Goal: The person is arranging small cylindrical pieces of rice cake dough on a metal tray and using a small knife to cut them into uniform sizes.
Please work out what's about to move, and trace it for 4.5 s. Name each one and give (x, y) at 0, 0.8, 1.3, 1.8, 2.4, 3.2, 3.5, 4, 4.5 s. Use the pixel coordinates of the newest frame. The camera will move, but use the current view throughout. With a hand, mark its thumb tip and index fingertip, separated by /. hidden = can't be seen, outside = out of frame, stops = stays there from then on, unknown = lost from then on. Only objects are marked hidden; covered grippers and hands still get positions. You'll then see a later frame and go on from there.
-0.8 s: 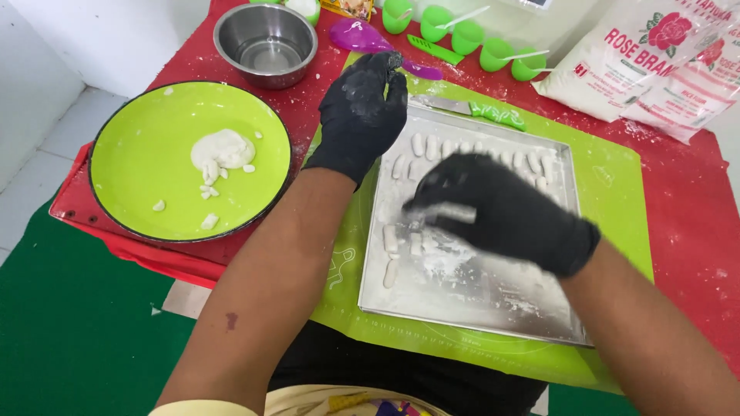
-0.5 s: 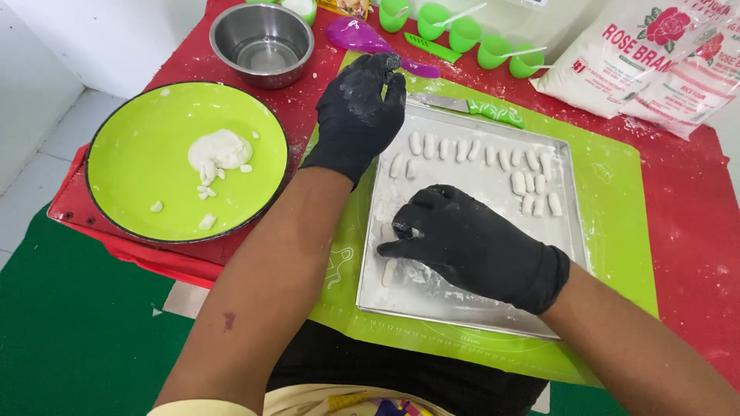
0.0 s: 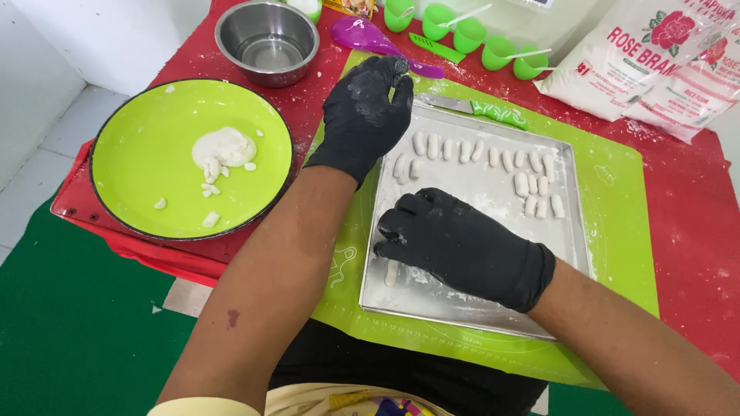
left hand: (401, 79)/(397, 61) (409, 83)/(402, 69) (403, 84)/(400, 65) (409, 93)/(401, 79) (410, 95)/(402, 78) (407, 84)/(404, 60) (407, 83)/(402, 61) stops
right hand: (405, 240)/(381, 246) (228, 152)/(227, 124) (362, 164)/(362, 152) (393, 214)/(387, 211) (432, 200)/(429, 195) (467, 179)/(448, 167) (417, 183)/(409, 175) (407, 183)/(395, 180) (410, 191)/(401, 185)

